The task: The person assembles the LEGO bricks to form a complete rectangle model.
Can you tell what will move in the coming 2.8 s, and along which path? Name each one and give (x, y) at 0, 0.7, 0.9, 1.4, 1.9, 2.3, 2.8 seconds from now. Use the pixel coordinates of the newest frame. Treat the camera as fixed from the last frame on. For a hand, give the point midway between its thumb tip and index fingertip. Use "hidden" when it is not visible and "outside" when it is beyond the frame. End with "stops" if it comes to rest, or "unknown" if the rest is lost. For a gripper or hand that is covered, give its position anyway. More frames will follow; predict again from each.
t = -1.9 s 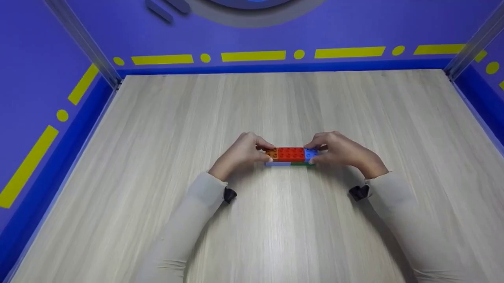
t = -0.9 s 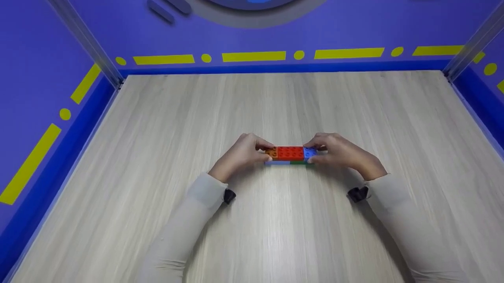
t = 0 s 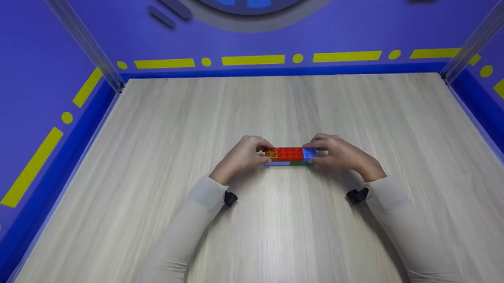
small blue LEGO brick: (309, 154) (309, 144) (309, 138) (306, 131) stops
multicolored LEGO brick assembly: (290, 156) (290, 147) (291, 143) (289, 136) stops
left hand: (275, 157) (274, 144) (274, 139) (272, 134) stops
right hand: (309, 158) (311, 145) (311, 139) (309, 130) stops

